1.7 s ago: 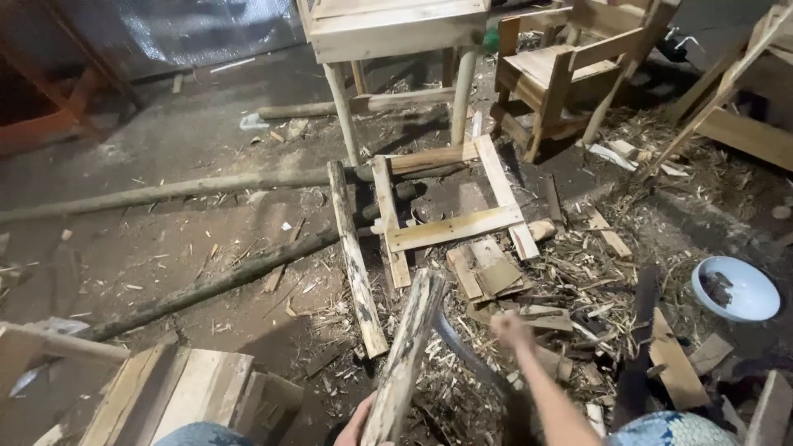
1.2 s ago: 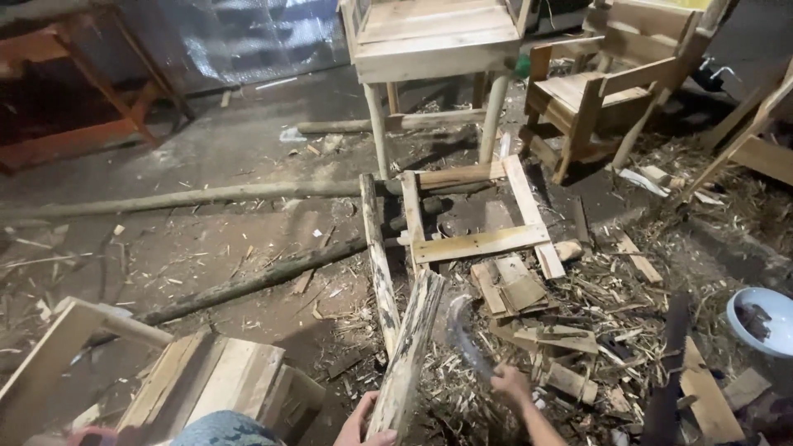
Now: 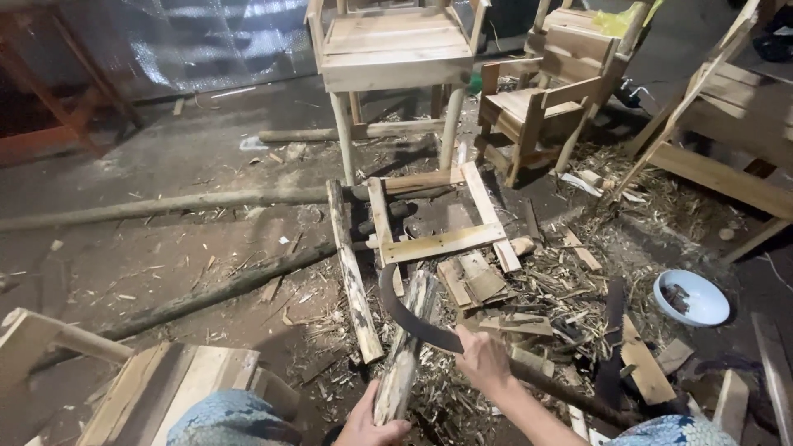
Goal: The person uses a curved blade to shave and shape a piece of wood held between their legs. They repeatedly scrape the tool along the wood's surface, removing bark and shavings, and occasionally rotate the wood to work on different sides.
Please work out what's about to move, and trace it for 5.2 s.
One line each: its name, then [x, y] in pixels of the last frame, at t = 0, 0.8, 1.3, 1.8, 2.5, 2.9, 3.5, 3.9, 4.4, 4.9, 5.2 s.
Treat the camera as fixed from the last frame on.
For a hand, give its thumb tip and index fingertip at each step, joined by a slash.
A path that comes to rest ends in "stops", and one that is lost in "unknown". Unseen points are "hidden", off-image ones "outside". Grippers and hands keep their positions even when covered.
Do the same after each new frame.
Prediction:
short debarked wooden pole: [401, 365] [405, 377] [403, 383] [403, 390] [399, 387] [398, 392] [395, 388] [399, 383] [402, 387] [398, 389] [397, 390]
long-handled curved blade: [461, 346] [463, 345] [462, 346] [470, 331] [480, 322] [472, 336] [456, 364] [460, 369] [463, 349] [458, 357] [456, 364]
left hand: [403, 425]/[397, 375] [407, 439]/[397, 388] outside/[396, 395] outside/[394, 399] outside/[384, 407] [399, 444]/[385, 389] [402, 438]/[380, 380] [408, 437]/[383, 374] [410, 443]/[387, 379] outside/[386, 379] outside/[380, 385]
right hand: [462, 344]/[459, 344] [462, 338]/[458, 337] [451, 332]/[454, 333] [466, 339]/[464, 311] [479, 321]/[473, 305] [471, 332]/[469, 331] [449, 358]/[450, 358] [453, 360]/[453, 360] [464, 343]/[457, 342] [457, 348]/[451, 347] [449, 356]/[452, 357]

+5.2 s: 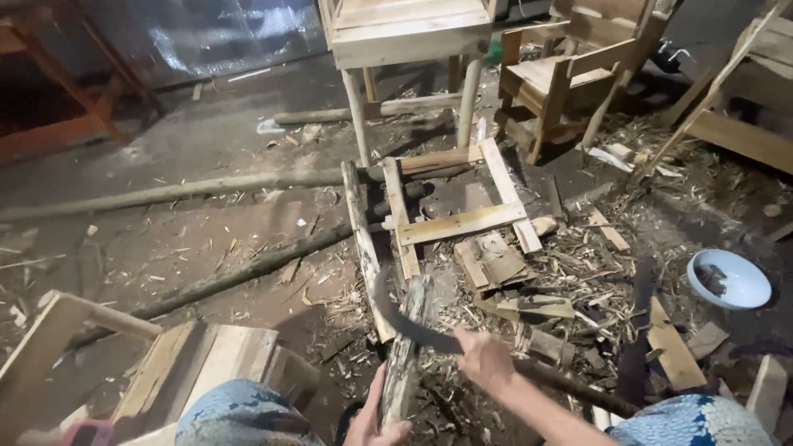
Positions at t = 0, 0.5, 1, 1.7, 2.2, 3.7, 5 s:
short debarked wooden pole: [400, 372] [396, 376] [391, 377] [394, 371] [391, 371] [387, 381] [393, 378]
long-handled curved blade: [462, 347] [465, 331] [465, 332] [469, 316] [484, 294] [454, 357] [466, 347]
left hand: [406, 429]/[384, 367] [406, 432]/[381, 365] [400, 438]/[377, 369] [399, 432]/[384, 366] [389, 425]/[378, 375] [393, 440]/[393, 392] [401, 441]/[387, 367]
right hand: [455, 338]/[459, 339] [464, 325]/[464, 329] [464, 327]/[459, 332] [468, 325]/[452, 301] [474, 293]/[474, 279] [453, 349]/[448, 349] [458, 337]/[457, 337]

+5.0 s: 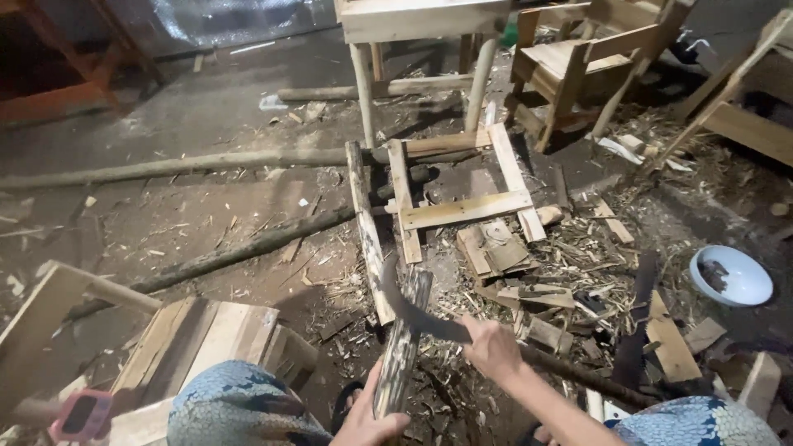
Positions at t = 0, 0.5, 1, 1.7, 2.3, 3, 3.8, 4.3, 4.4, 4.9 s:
long-handled curved blade: [470, 334] [473, 325] [486, 297] [503, 294] [461, 357] [459, 339] [469, 340] [468, 326] [467, 325] [471, 319]
left hand: [404, 422]/[391, 350] [405, 433]/[394, 359] [404, 439]/[397, 373] [396, 431]/[395, 372] [398, 395]/[388, 366] [396, 407]/[385, 368] [402, 412]/[389, 373] [402, 416]/[388, 373] [401, 415]/[388, 374] [401, 422]/[387, 379]
right hand: [463, 324]/[461, 324] [466, 315]/[466, 320] [482, 293]/[480, 275] [506, 294]/[499, 285] [460, 348]/[458, 349] [461, 330]/[460, 339] [465, 326]/[456, 318] [469, 331]/[458, 316] [470, 329]/[459, 315] [462, 311]/[465, 314]

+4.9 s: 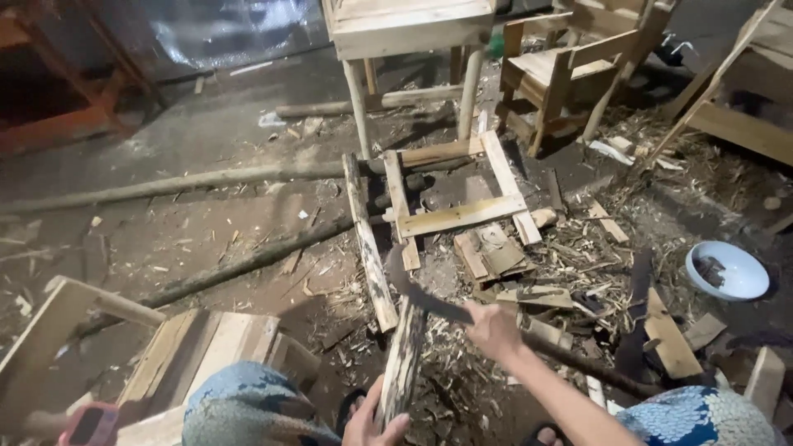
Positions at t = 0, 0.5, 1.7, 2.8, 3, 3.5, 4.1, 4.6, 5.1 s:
short debarked wooden pole: [400, 369] [373, 342] [385, 300] [363, 300] [359, 296] [377, 306] [383, 301] stops
long-handled curved blade: [472, 317] [483, 309] [465, 302] [420, 352] [420, 353] [432, 329] [439, 327] [435, 340] [434, 336]
left hand: [405, 418]/[391, 377] [376, 371]/[386, 343] [315, 238]/[333, 245] [347, 251]/[372, 254] [352, 255]/[380, 261] [365, 272]/[383, 276] [361, 297]/[391, 295] [368, 304]/[396, 313] [361, 321]/[375, 305]
right hand: [464, 309]/[466, 313] [489, 296]/[490, 311] [458, 305]/[455, 307] [400, 348]/[412, 354] [405, 346]/[411, 343] [415, 318]/[425, 324] [434, 322]/[428, 302] [434, 337]/[429, 335] [434, 327]/[433, 333]

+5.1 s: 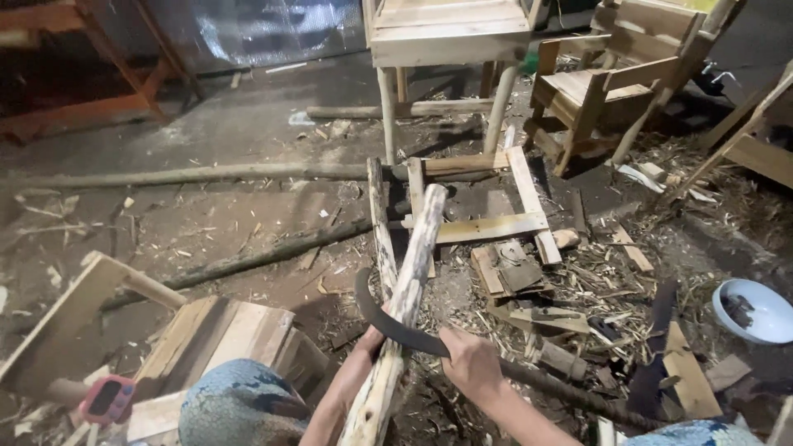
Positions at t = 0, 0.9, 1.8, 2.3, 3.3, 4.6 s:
short debarked wooden pole: [401, 316] [395, 383] [435, 316] [430, 313] [430, 308] [433, 316]
long-handled curved blade: [449, 349] [494, 293] [505, 301] [497, 294] [476, 332] [485, 320]
left hand: [378, 327]/[393, 312] [400, 358]/[416, 367] [416, 386]/[431, 332] [415, 382]/[422, 322] [404, 378]/[420, 334] [399, 393]/[426, 346]
right hand: [449, 341]/[448, 347] [488, 288]/[486, 247] [503, 307]/[511, 311] [506, 300]/[508, 308] [481, 321]/[485, 328] [499, 315]/[500, 324]

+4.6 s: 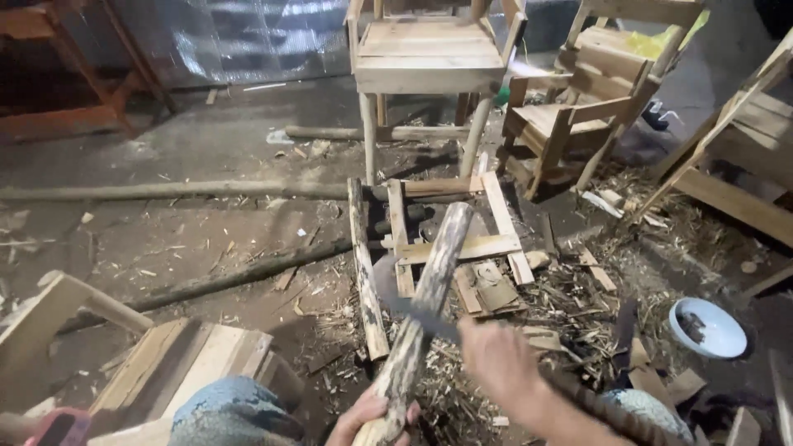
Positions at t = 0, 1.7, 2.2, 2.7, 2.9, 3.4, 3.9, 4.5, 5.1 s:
short debarked wooden pole: [415, 332] hidden hidden [395, 378] [397, 380] [387, 401] [328, 393] [338, 389] [353, 343]
long-handled curved blade: [463, 336] [480, 361] [477, 354] [481, 368] stops
small brown sandpaper piece: [497, 295] [497, 295] [497, 295] [497, 295] [497, 295] [423, 325] [400, 334] [369, 313] [360, 322]
right hand: [477, 330]/[479, 338] [483, 343]/[481, 367] [470, 346]/[487, 343] [468, 306]/[474, 290] [479, 297]/[486, 283] [425, 336]/[417, 321] [398, 359]/[384, 333] [384, 337]/[366, 315] [376, 345]/[356, 333]

